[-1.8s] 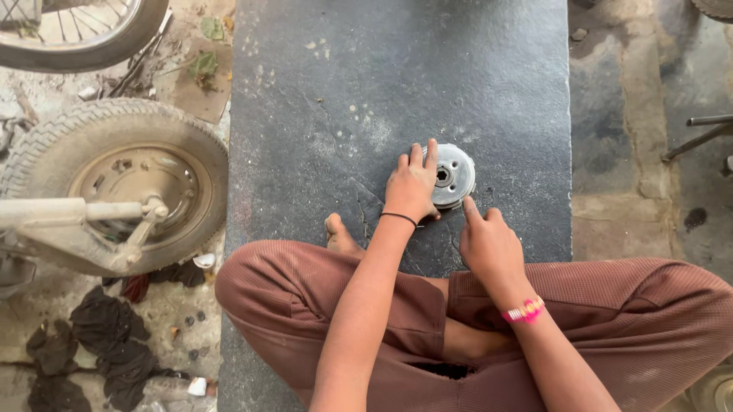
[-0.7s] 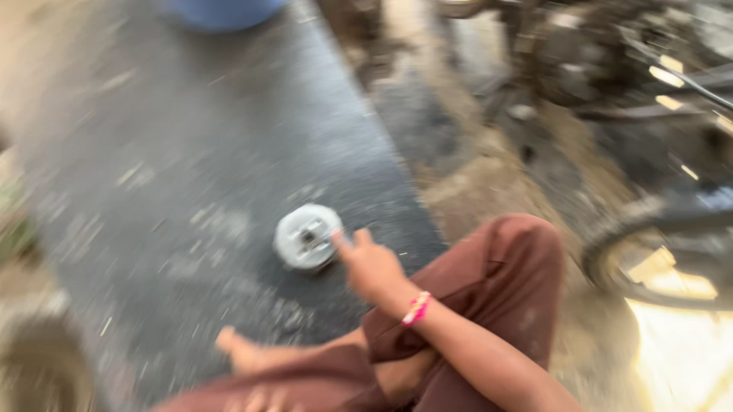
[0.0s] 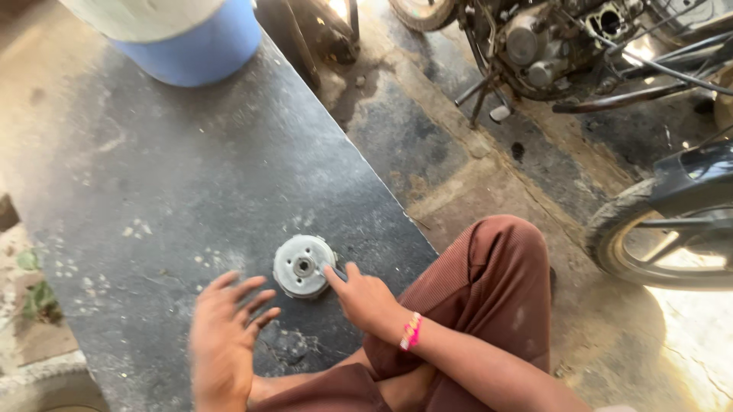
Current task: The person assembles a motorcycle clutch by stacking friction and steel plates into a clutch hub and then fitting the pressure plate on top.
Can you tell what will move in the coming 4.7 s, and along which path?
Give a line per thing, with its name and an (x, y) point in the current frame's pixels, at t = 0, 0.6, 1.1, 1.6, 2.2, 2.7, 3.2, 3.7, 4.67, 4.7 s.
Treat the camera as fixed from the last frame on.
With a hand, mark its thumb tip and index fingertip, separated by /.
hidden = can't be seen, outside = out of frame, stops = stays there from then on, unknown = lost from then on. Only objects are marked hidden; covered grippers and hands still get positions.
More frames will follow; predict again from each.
small metal blade tool with dark handle: (340, 275) (339, 271) (333, 261) (335, 270) (329, 268) (327, 266) (328, 273) stops
left hand: (219, 303)/(231, 282) (320, 300)/(282, 257) (323, 297)/(285, 245) (320, 298)/(284, 241) (317, 297)/(281, 243) (316, 300)/(282, 245) (317, 303)/(282, 249) stops
right hand: (344, 295)/(327, 265) (342, 291)/(326, 260) (341, 289)/(326, 257) (338, 292)/(321, 259) (334, 294)/(320, 261) (330, 296)/(319, 261) stops

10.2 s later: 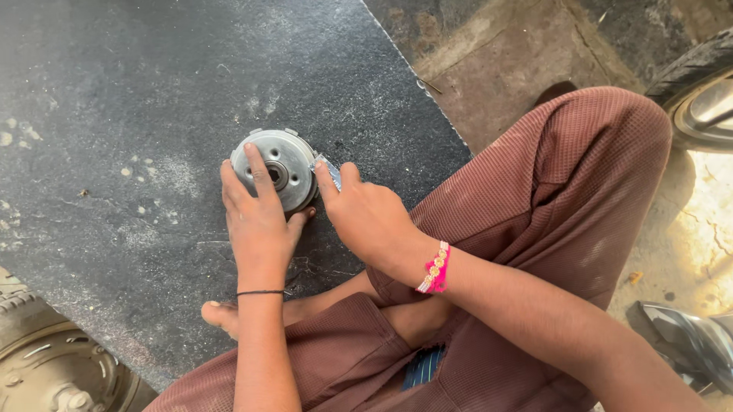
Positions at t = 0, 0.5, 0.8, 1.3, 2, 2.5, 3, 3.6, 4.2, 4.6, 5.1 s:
silver pressure plate with clutch plate stack: (274, 173) (275, 171) (273, 169) (275, 169) (275, 169) (285, 151) stops
small metal blade tool with dark handle: (332, 175) (323, 179) (314, 173) (319, 178) (322, 179) (320, 149) (337, 138) (321, 126) (325, 140) stops
left hand: (307, 213)/(246, 145) (303, 211)/(249, 144) (298, 212)/(251, 140) (294, 213)/(251, 139) (296, 213)/(251, 139) (292, 188)/(266, 127) (301, 178)/(254, 101) (312, 184)/(258, 101) (307, 186)/(256, 106) stops
right hand: (345, 204)/(328, 163) (337, 207)/(308, 169) (329, 201)/(307, 164) (328, 205)/(311, 169) (329, 202)/(311, 167) (340, 173)/(313, 148) (350, 161)/(325, 133) (332, 151)/(309, 123) (341, 165)/(313, 136) (340, 166)/(311, 137) (344, 171)/(311, 140)

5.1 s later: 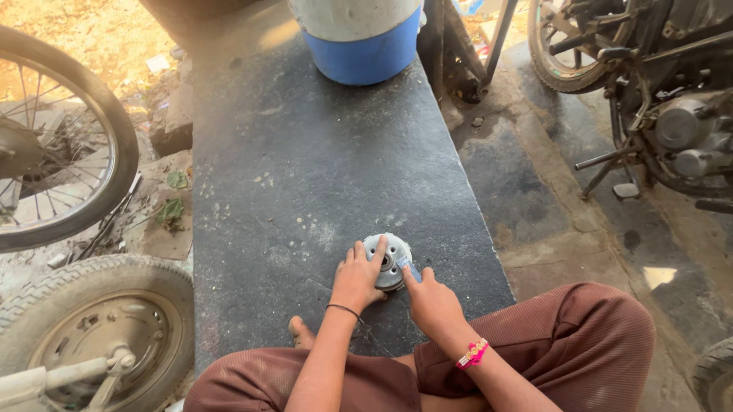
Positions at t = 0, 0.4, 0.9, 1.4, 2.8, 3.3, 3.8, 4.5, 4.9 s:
right hand: (418, 297)/(406, 265) (418, 297)/(406, 265) (418, 298)/(406, 266) (417, 299)/(404, 264) (401, 299)/(406, 258) (401, 299)/(404, 263) (401, 301)/(404, 264) (401, 302)/(404, 267) (395, 304)/(399, 265)

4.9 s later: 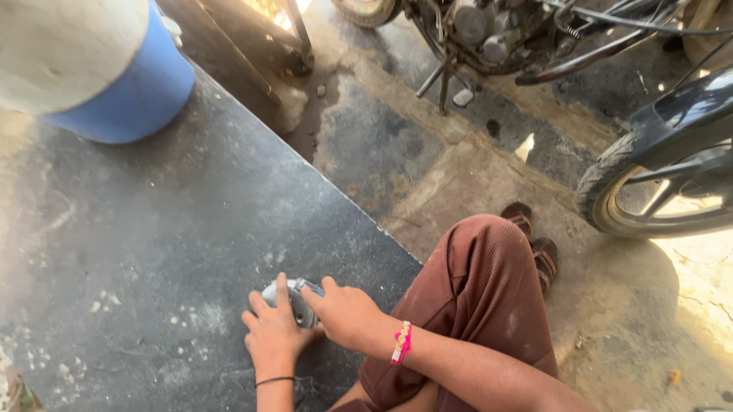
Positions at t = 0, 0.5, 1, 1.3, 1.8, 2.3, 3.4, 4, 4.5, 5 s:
left hand: (325, 330)/(280, 275) (327, 326)/(278, 273) (327, 323)/(275, 274) (329, 323)/(274, 273) (323, 319)/(270, 275) (328, 316)/(272, 273) (323, 312)/(265, 274) (322, 313)/(259, 281) stops
right hand: (322, 327)/(304, 289) (330, 320)/(310, 292) (329, 319)/(309, 290) (331, 321)/(309, 291) (332, 307)/(308, 286) (331, 298)/(313, 280) (331, 296)/(312, 280) (331, 301)/(310, 284) (331, 306)/(308, 287) (332, 312)/(311, 295)

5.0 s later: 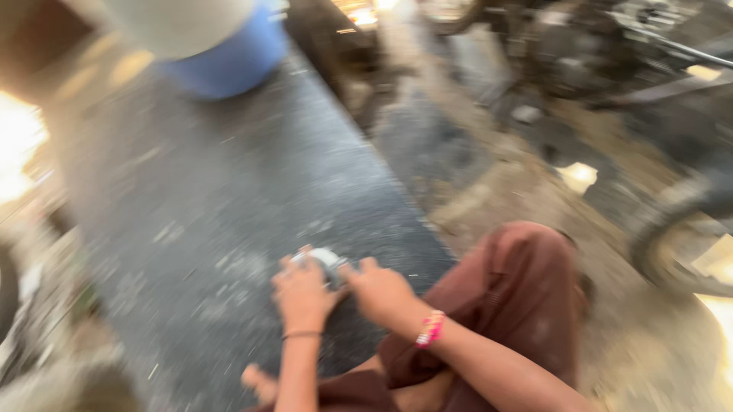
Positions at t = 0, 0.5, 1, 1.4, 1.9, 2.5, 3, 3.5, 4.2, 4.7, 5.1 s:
silver pressure plate with clutch plate stack: (318, 271) (313, 274) (314, 275) (317, 276) (315, 273) (311, 268) (313, 263) (301, 267) (238, 287) (228, 362) (232, 353)
small metal blade tool with dark handle: (350, 266) (350, 268) (351, 267) (350, 268) (352, 265) (352, 264) (357, 250) (365, 235) (371, 251) (385, 258) hidden
left hand: (349, 291)/(304, 250) (345, 297)/(301, 249) (343, 301)/(304, 249) (347, 302)/(312, 246) (344, 300)/(312, 246) (345, 298)/(311, 243) (346, 290)/(314, 233) (333, 292)/(296, 239) (201, 327)/(231, 249) outside/(202, 340) outside/(216, 334)
right hand: (362, 291)/(346, 270) (355, 300)/(341, 267) (357, 300)/(343, 266) (356, 300)/(341, 266) (360, 294)/(343, 262) (363, 289)/(344, 260) (371, 277)/(347, 248) (379, 253)/(368, 234) (381, 265)/(380, 235) (332, 301)/(301, 257) (310, 293)/(302, 245)

